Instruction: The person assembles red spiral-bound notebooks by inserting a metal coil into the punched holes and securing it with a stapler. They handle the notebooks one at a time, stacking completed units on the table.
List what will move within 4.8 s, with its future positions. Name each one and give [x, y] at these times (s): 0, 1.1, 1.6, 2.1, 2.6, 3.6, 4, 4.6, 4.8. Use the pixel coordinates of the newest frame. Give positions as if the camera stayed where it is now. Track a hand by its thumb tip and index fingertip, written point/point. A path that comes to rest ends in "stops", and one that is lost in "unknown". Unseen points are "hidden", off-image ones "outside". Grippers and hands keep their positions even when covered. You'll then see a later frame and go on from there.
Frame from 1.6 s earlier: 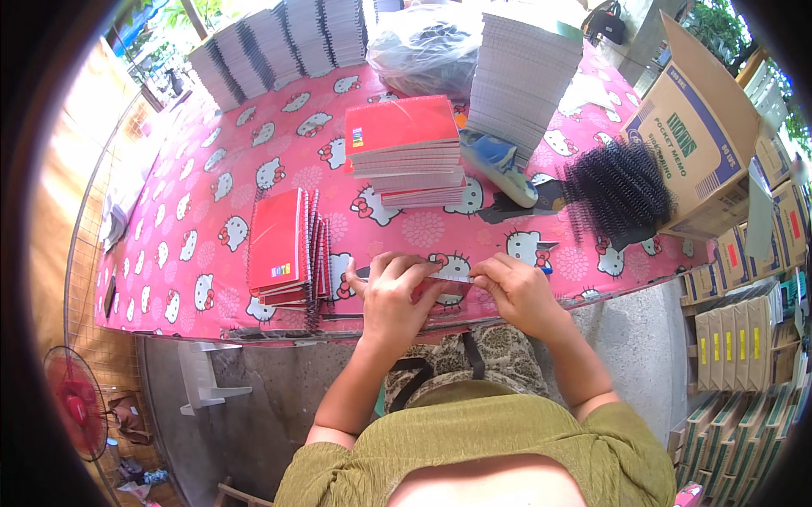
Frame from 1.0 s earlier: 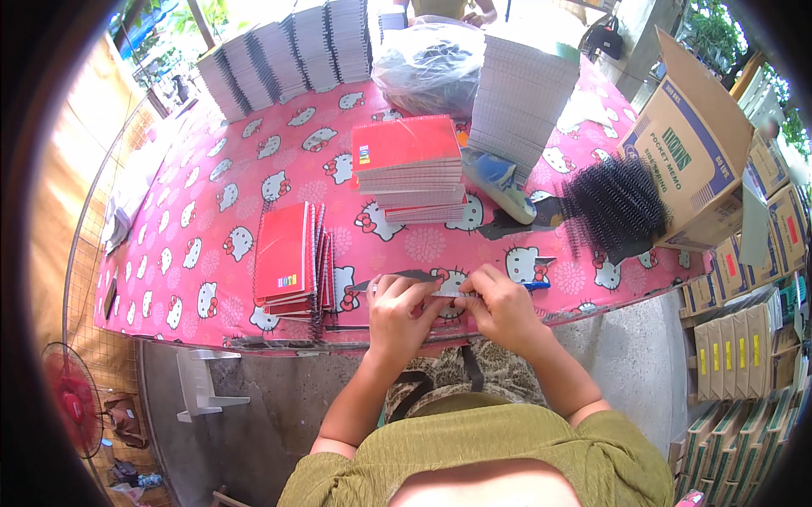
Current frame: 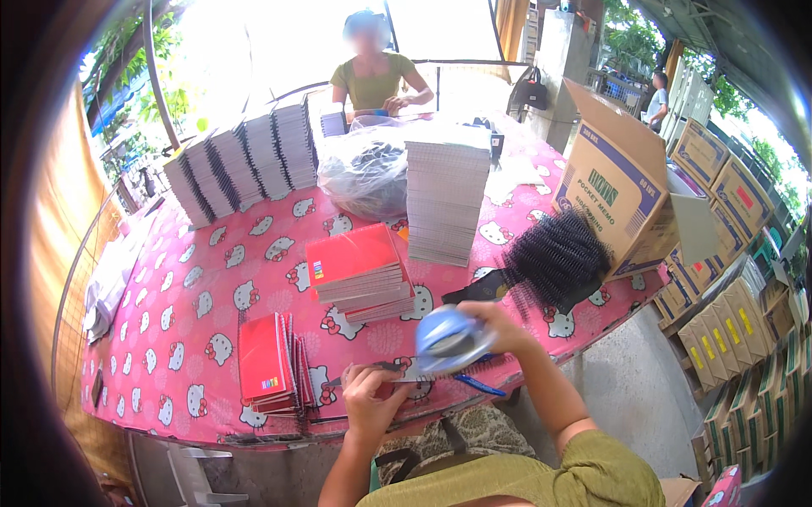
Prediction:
blue camouflage slipper: [453, 340] [398, 335] [447, 282] stops
blue-handled cutting pliers: [477, 383] [477, 383] [477, 383] [424, 397] [421, 416] [509, 340] stops
stack of red spiral-bound notebooks: [273, 364] [273, 364] [273, 364] [273, 364] [273, 364] [275, 370] [282, 367] [429, 398] [450, 400]
red notebook: [401, 378] [400, 374] [372, 367] [370, 357] [372, 372] [275, 358] [285, 364] hidden hidden
black spiral coil: [450, 375] [409, 366] [374, 354] [380, 347] [387, 363] [297, 346] hidden hidden hidden
left hand: [407, 386]/[395, 379] [377, 380]/[366, 362] [367, 377]/[350, 369] [386, 385]/[375, 379] [374, 395]/[371, 392] [241, 340]/[274, 356] [264, 362]/[263, 351] [375, 438]/[427, 355] [397, 427]/[456, 327]
right hand: [455, 344]/[445, 327] [430, 333]/[420, 318] [469, 334]/[476, 303] [431, 409]/[426, 377] [436, 406]/[422, 404] [297, 321]/[294, 359] [288, 349]/[291, 358] [478, 432]/[475, 356] [486, 411]/[488, 381]

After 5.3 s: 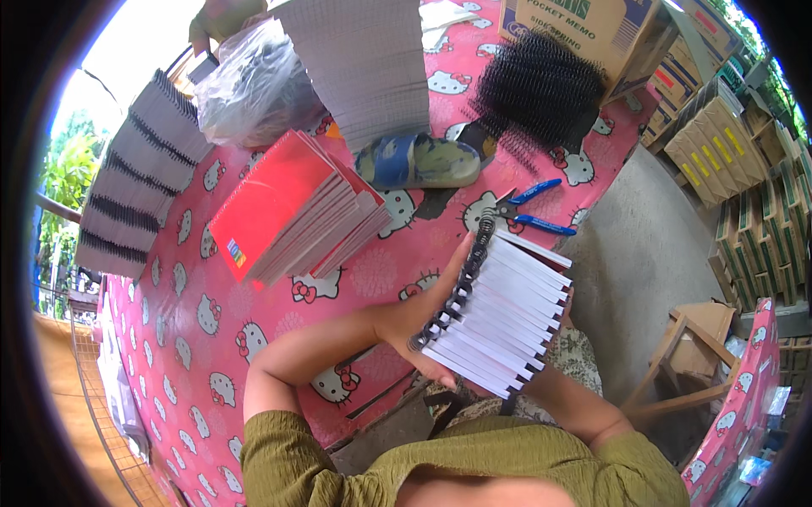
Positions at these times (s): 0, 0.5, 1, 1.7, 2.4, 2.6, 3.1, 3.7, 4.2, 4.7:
stack of red spiral-bound notebooks: [495, 312] [495, 350] [488, 345] [491, 341] [481, 328] [334, 363] [244, 419] [251, 411] [247, 415] [239, 434]
left hand: [444, 388]/[469, 227] [445, 380]/[472, 239] [438, 399]/[464, 247] [447, 399]/[469, 247] [453, 397]/[436, 257] [328, 413]/[312, 318] [207, 402]/[231, 393] [202, 447]/[208, 399] [215, 447]/[220, 398] [205, 395]/[232, 324]
right hand: [483, 389]/[522, 284] [559, 304]/[499, 281] [562, 332]/[535, 292] [536, 341]/[503, 320] [502, 349]/[496, 290] [372, 398]/[381, 290] [222, 406]/[256, 374] [223, 346]/[228, 323] [249, 403]/[250, 352] [406, 164]/[386, 191]

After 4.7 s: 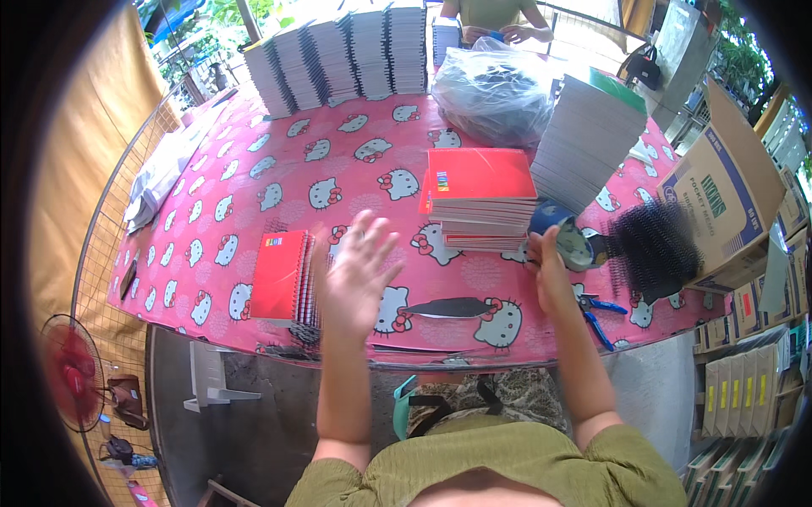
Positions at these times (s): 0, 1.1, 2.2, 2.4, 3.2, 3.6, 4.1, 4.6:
blue camouflage slipper: [565, 237] [565, 237] [565, 237] [565, 237] [565, 237] [565, 237] [567, 240] [576, 156]
red notebook: [480, 174] [480, 174] [496, 218] [500, 218] [492, 208] [491, 208] [502, 215] [513, 215]
black spiral coil: hidden hidden [568, 190] [576, 187] [557, 193] [559, 193] [592, 223] [584, 213]
left hand: [311, 234]/[364, 216] [369, 238]/[383, 227] [515, 202]/[518, 190] [527, 204]/[519, 191] [523, 202]/[507, 186] [522, 206]/[508, 191] [525, 216]/[508, 192] [531, 216]/[506, 194]
right hand: [555, 226]/[521, 231] [567, 237]/[548, 243] [570, 204]/[570, 181] [572, 201]/[573, 180] [556, 196]/[557, 182] [540, 199]/[547, 192] [559, 237]/[567, 223] [580, 178]/[575, 150]

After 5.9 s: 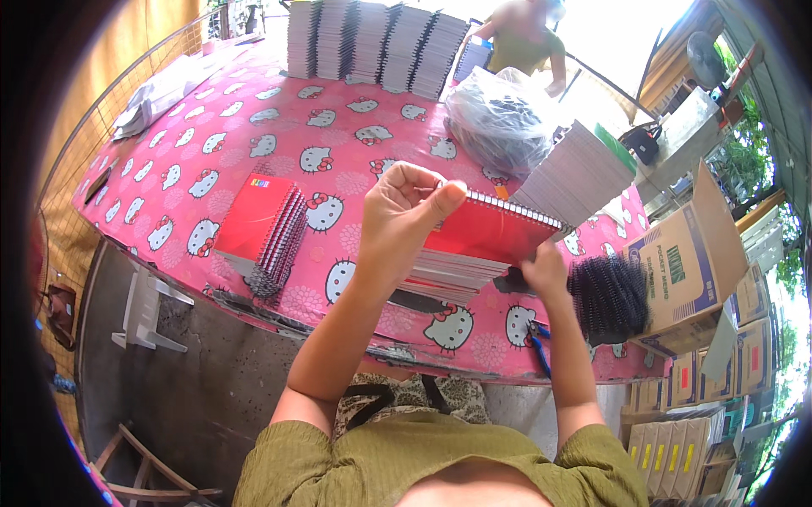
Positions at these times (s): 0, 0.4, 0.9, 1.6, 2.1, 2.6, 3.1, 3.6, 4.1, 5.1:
blue-handled cutting pliers: [539, 340] [534, 335] [519, 341] [474, 335] [502, 334] stops
red notebook: [485, 227] [496, 228] [463, 241] [425, 223] [254, 215] stops
red notebook: hidden hidden hidden [466, 226] [466, 226] [466, 226] [490, 218] [491, 231] [483, 223] [486, 225]
black spiral coil: [507, 208] [516, 215] [496, 256] [444, 218] [225, 199] hidden hidden hidden hidden hidden
black spiral coil: hidden hidden hidden hidden hidden [580, 285] [548, 235] [542, 233] [536, 222] [564, 239]
left hand: [455, 191]/[443, 174] [472, 187]/[459, 167] [473, 292]/[480, 272] [386, 245]/[370, 257] [201, 224]/[201, 223] [360, 170]/[367, 144] [493, 209]/[492, 193] [511, 225]/[502, 213] [503, 222]/[502, 192] [499, 219]/[497, 195]
right hand: [522, 254]/[532, 240] [525, 343]/[544, 318] [505, 350]/[521, 322] [480, 350]/[468, 329] [522, 308]/[541, 293] [581, 283]/[586, 282] [561, 257]/[565, 243] [549, 239]/[544, 224] [527, 226]/[535, 216] [641, 374]/[692, 298]

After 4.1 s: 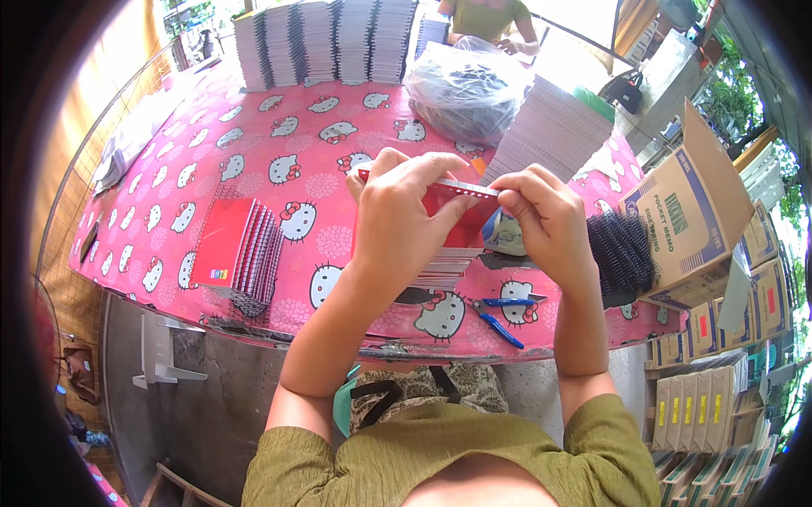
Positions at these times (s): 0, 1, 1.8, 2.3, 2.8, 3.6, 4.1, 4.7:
blue camouflage slipper: [505, 232] [505, 232] [505, 232] [530, 166] [495, 144] [500, 145] [469, 138] [510, 236]
red notebook: [440, 207] [444, 208] [452, 209] [448, 207] [454, 202] [452, 209] [459, 206] [415, 187]
black spiral coil: [505, 194] [541, 207] [535, 208] [537, 212] [513, 185] [490, 191] [490, 183] [449, 158]
left hand: [469, 200]/[461, 168] [464, 198]/[456, 172] [462, 199]/[453, 175] [468, 202]/[449, 178] [449, 184]/[430, 156] [436, 189]/[413, 164] [418, 185]/[403, 156] [433, 188]/[413, 178]
right hand: [495, 200]/[504, 187] [601, 409]/[680, 301] [528, 220]/[525, 209] [527, 192]/[520, 153] [522, 184]/[502, 148] [496, 180]/[480, 147] [488, 174]/[470, 140] [508, 286]/[530, 254]

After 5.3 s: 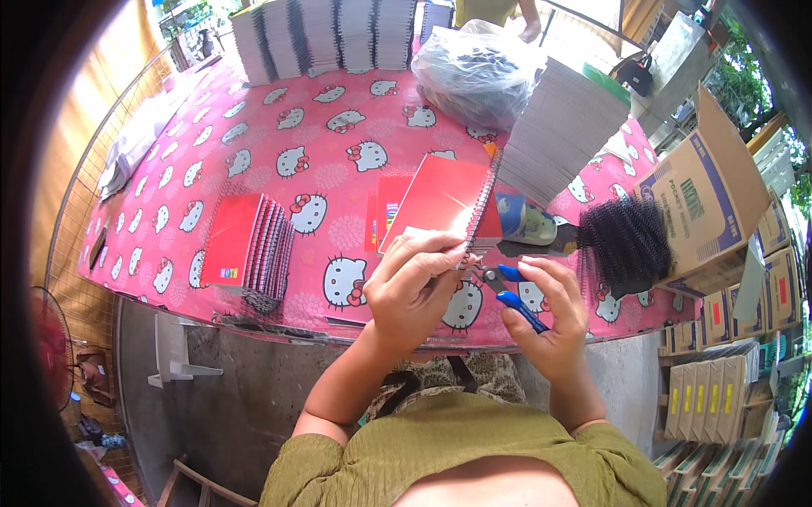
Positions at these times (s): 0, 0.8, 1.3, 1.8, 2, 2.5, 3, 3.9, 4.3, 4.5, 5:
blue-handled cutting pliers: [510, 289] [485, 303] [532, 303] stops
red notebook: [443, 207] [436, 218] [227, 240] stops
red notebook: hidden hidden [443, 205] [442, 205] [480, 199] [461, 193] [456, 196] [456, 194] [462, 201] [455, 198] [455, 199]
black spiral coil: [482, 204] [471, 214] [251, 239] [254, 237] hidden hidden hidden hidden hidden hidden hidden
black spiral coil: hidden hidden hidden hidden hidden hidden [595, 217] [546, 186] [540, 189] [533, 185] [514, 187]
left hand: [460, 259]/[459, 250] [425, 262]/[420, 260] [241, 173]/[246, 172] [258, 187]/[259, 177] [245, 180]/[237, 144] [489, 179]/[485, 164] [482, 181]/[479, 162] [484, 188]/[480, 166] [489, 189]/[483, 169] stops
right hand: [505, 311]/[524, 267] [508, 303]/[489, 292] [530, 290]/[544, 265] [493, 190]/[496, 182] [512, 194]/[519, 185] [555, 207]/[571, 202] [587, 213]/[588, 205] [532, 192]/[524, 176] [535, 189]/[526, 179] [517, 186]/[523, 169] [505, 181]/[519, 176]

